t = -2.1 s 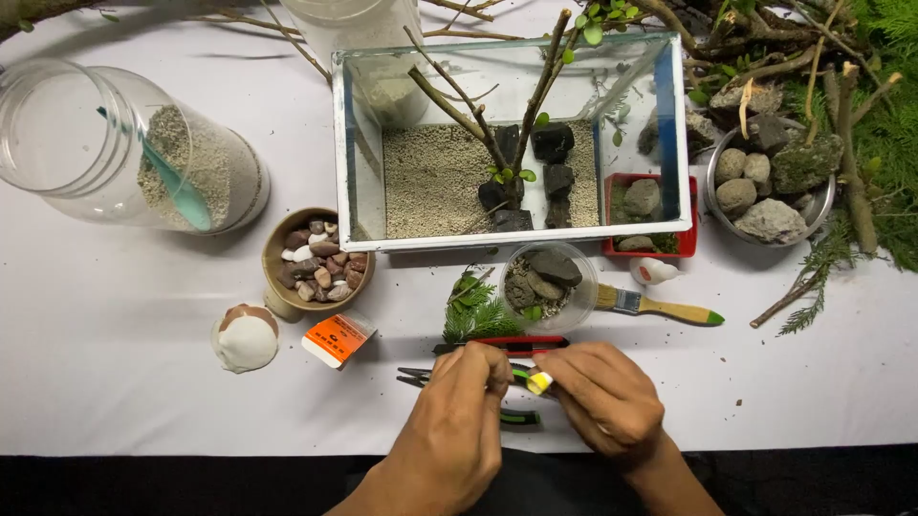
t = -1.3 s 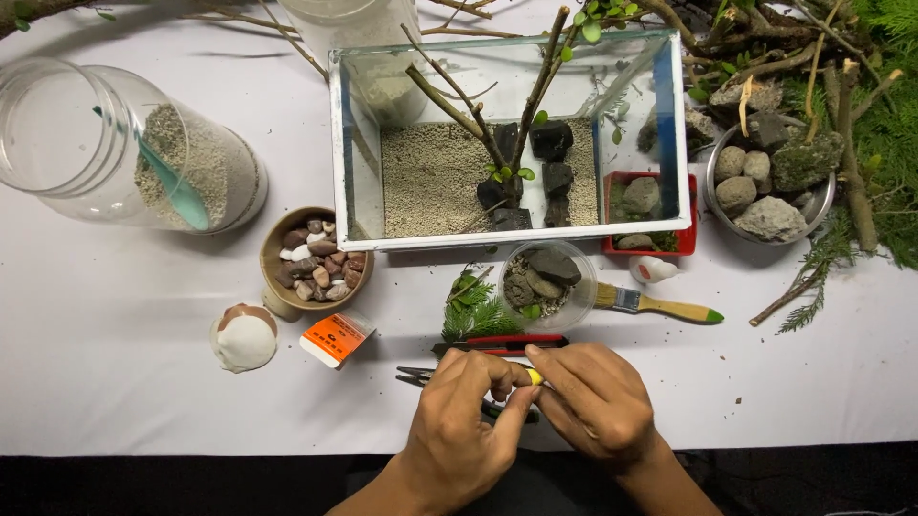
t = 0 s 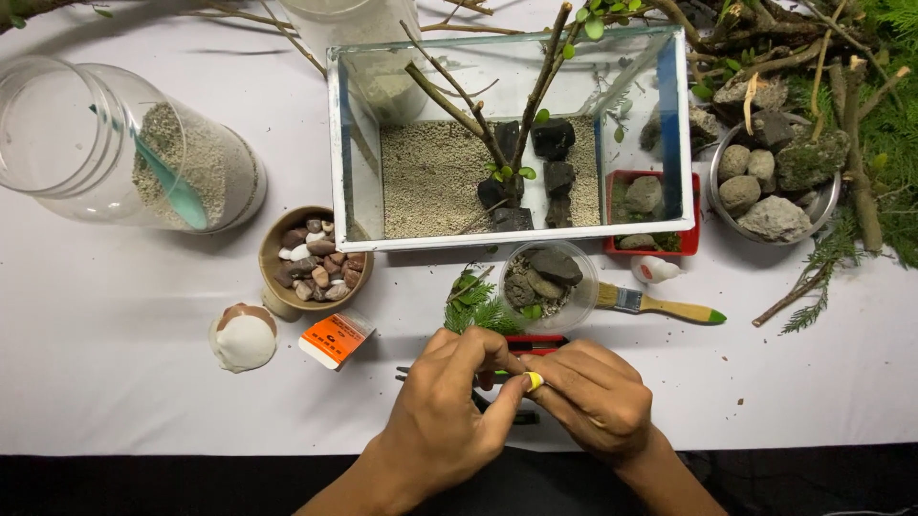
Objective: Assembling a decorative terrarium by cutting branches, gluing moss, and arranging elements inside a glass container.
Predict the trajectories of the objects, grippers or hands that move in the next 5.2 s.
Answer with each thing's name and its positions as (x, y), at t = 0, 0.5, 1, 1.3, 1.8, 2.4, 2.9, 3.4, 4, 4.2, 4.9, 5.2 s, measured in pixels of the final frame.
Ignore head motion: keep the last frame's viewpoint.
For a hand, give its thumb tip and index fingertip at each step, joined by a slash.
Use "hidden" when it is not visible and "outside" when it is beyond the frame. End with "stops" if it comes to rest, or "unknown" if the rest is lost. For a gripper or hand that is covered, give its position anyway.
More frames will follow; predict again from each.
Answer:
white and yellow glue nozzle cap: (534, 381) (531, 382) (536, 382) (538, 377) (695, 327) (700, 278) (683, 272) stops
black and green pliers: (491, 394) (491, 394) (491, 394) (491, 394) (491, 394) (491, 394) (491, 394) (491, 394) (491, 394) (491, 394) (473, 387) (484, 388)
left hand: (524, 374)/(507, 367) (504, 371)/(509, 383) (512, 376)/(521, 386) (513, 374)/(520, 384) (475, 350)/(483, 365) (501, 369)/(514, 365) (497, 367)/(515, 363) (496, 354)/(515, 361) (492, 348)/(506, 353) (469, 353)/(488, 350) (447, 387)/(466, 366) (455, 385)/(479, 373)
right hand: (525, 382)/(524, 358) (528, 388)/(524, 368) (530, 389)/(526, 366) (534, 386)/(532, 363) (675, 320)/(712, 309) (699, 283)/(713, 284) (684, 278)/(699, 280) (676, 280)/(702, 290) (670, 277)/(698, 285) (662, 277)/(690, 250) (484, 418)/(483, 368) (495, 411)/(494, 373)

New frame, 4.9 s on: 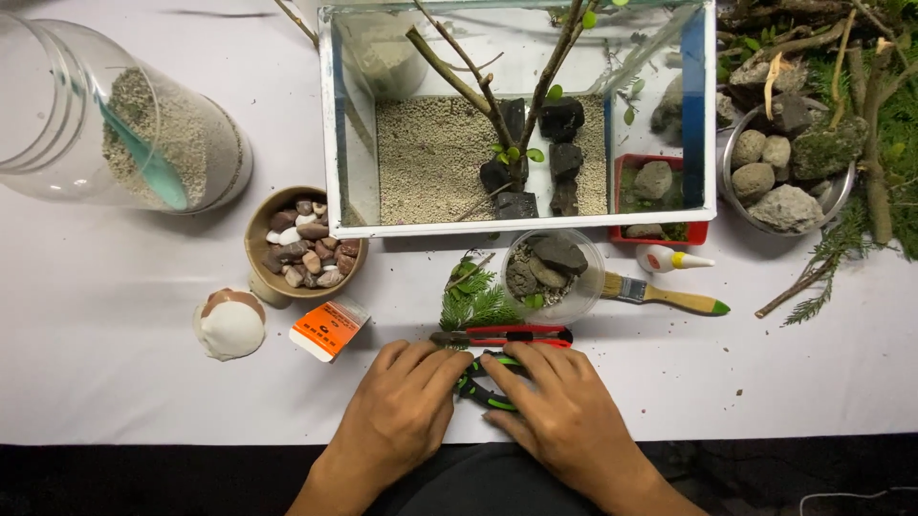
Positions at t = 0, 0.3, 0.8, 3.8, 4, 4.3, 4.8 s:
black and green pliers: (480, 384) (492, 384) (649, 368) (623, 321) (624, 316) (628, 298) (669, 116)
left hand: (448, 379)/(467, 357) (457, 379)/(481, 366) (459, 348)/(483, 333) outside outside unknown
right hand: (485, 410)/(485, 359) (497, 403)/(497, 365) (653, 405)/(663, 384) (613, 340)/(629, 333) unknown

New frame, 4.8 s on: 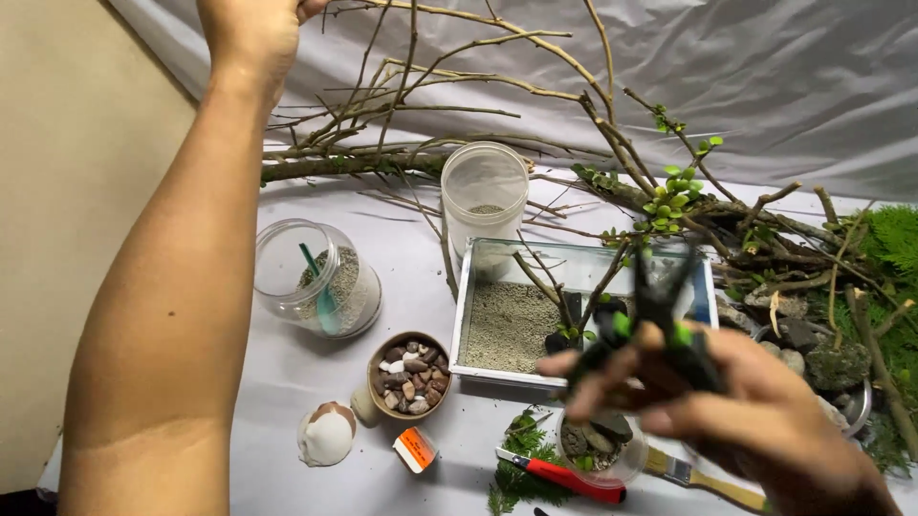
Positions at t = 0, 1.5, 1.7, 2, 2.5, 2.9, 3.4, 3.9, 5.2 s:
black and green pliers: (653, 327) (336, 68) (339, 61) (344, 68) (352, 68) (374, 90) (835, 416) outside (702, 486)
thin brown twig: hidden hidden hidden hidden hidden (289, 7) (423, 259) (519, 440) (555, 476)
right hand: (647, 427)/(602, 385) (342, 106)/(339, 87) (342, 94)/(339, 92) (333, 89)/(327, 99) (324, 59)/(335, 101) (355, 87)/(350, 124) (823, 451)/(754, 373) outside/(694, 509) (587, 515)/(597, 487)

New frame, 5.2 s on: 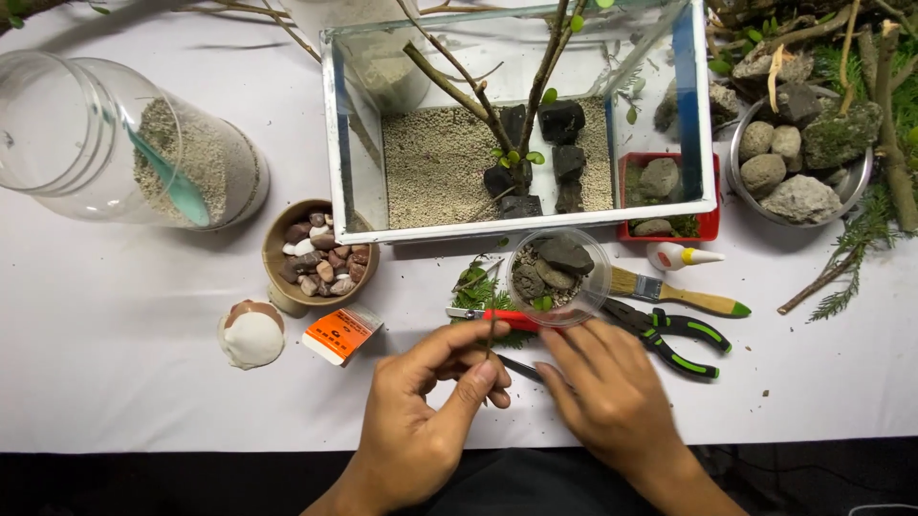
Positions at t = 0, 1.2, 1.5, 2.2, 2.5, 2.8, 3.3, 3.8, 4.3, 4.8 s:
red utility knife: (509, 320) (605, 360) (585, 346) (578, 334) (589, 359) (598, 382) (618, 380) (575, 406) (543, 392) (552, 391)
thin brown twig: (489, 344) (547, 367) (551, 370) (547, 367) (535, 399) (490, 379) (510, 395) (502, 398) (514, 361) (528, 369)
left hand: (494, 365)/(503, 327) (529, 417)/(544, 382) (528, 416)/(553, 386) (526, 418)/(546, 392) (516, 448)/(536, 418) (487, 395)/(489, 390) (497, 406)/(489, 391) (486, 388)/(491, 384) (506, 389)/(509, 387) (518, 403)/(510, 411)
right hand: (540, 364)/(550, 333) (596, 369)/(591, 302) (587, 358)/(576, 310) (581, 340)/(577, 308) (648, 346)/(655, 306) (576, 394)/(553, 332) (555, 378)/(548, 381) (516, 407)/(526, 419) (537, 402)/(523, 333) (540, 397)/(535, 335)

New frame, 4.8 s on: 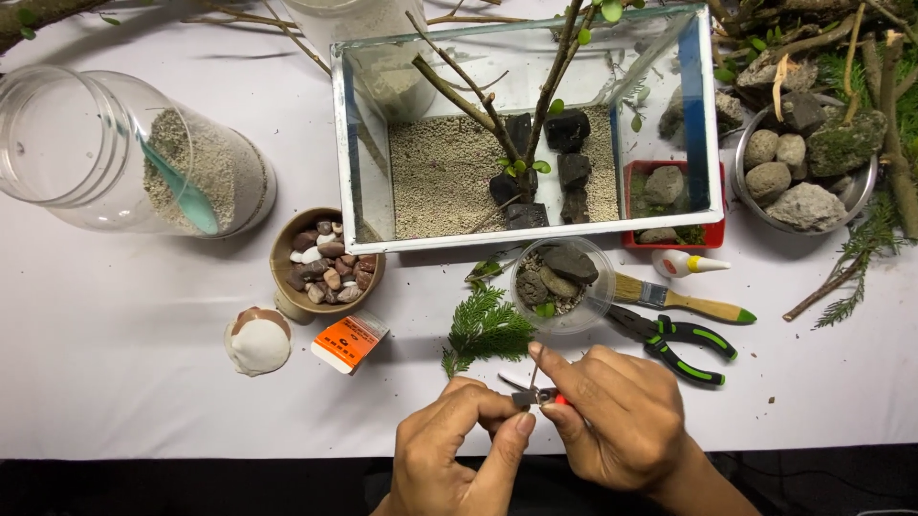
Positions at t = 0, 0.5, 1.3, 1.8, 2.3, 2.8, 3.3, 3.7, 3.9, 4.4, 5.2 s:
red utility knife: (556, 398) (556, 418) (599, 415) (569, 387) (550, 374) (543, 382) (543, 381) (541, 385) (537, 388) (541, 391) (547, 397)
thin brown twig: (534, 378) (543, 390) (476, 402) (510, 386) (516, 391) (522, 375) (519, 372) (523, 373) (522, 376) (526, 387) (510, 378)
left hand: (524, 413)/(517, 420) (510, 439)/(503, 451) (455, 433)/(453, 437) (493, 418)/(499, 397) (508, 420)/(516, 392) (523, 394)/(525, 409) (518, 389)/(515, 392) (523, 397)/(517, 399) (522, 402)/(516, 415) (528, 409)/(519, 428) (514, 399)/(510, 405)
right hand: (546, 407)/(541, 344) (548, 429)/(541, 368) (593, 420)/(576, 367) (544, 389)/(541, 330) (553, 385)/(537, 345) (545, 395)/(536, 346) (545, 394)/(539, 345) (543, 397)/(532, 350) (538, 396)/(529, 353) (542, 400)/(530, 355) (541, 404)/(534, 349)

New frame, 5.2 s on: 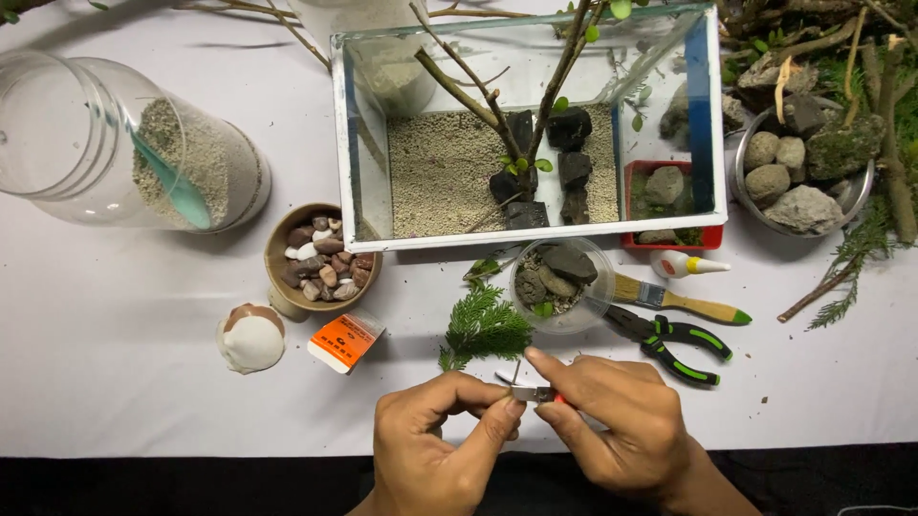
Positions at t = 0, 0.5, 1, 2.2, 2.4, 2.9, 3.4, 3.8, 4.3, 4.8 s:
red utility knife: (552, 396) (546, 388) (548, 393) (542, 393) (543, 395) (541, 392) (539, 389) (538, 373) (604, 355) (541, 378)
thin brown twig: (515, 377) (527, 374) (533, 385) (528, 377) (528, 385) (501, 405) (521, 370) (521, 363) (507, 350) (527, 367)
left hand: (519, 398)/(515, 404) (532, 399)/(525, 389) (541, 411)/(522, 411) (527, 405)/(522, 398) (526, 404)/(525, 404) (503, 421)/(500, 425) (517, 393)/(521, 382) (516, 388)/(514, 388) (505, 381)/(510, 376) (527, 392)/(524, 391)
right hand: (546, 403)/(539, 348) (544, 397)/(535, 346) (548, 401)/(536, 352) (542, 403)/(526, 351) (539, 402)/(526, 351) (663, 334)/(656, 296) (540, 401)/(524, 353) (537, 384)/(531, 337) (604, 366)/(594, 325) (543, 389)/(529, 343)

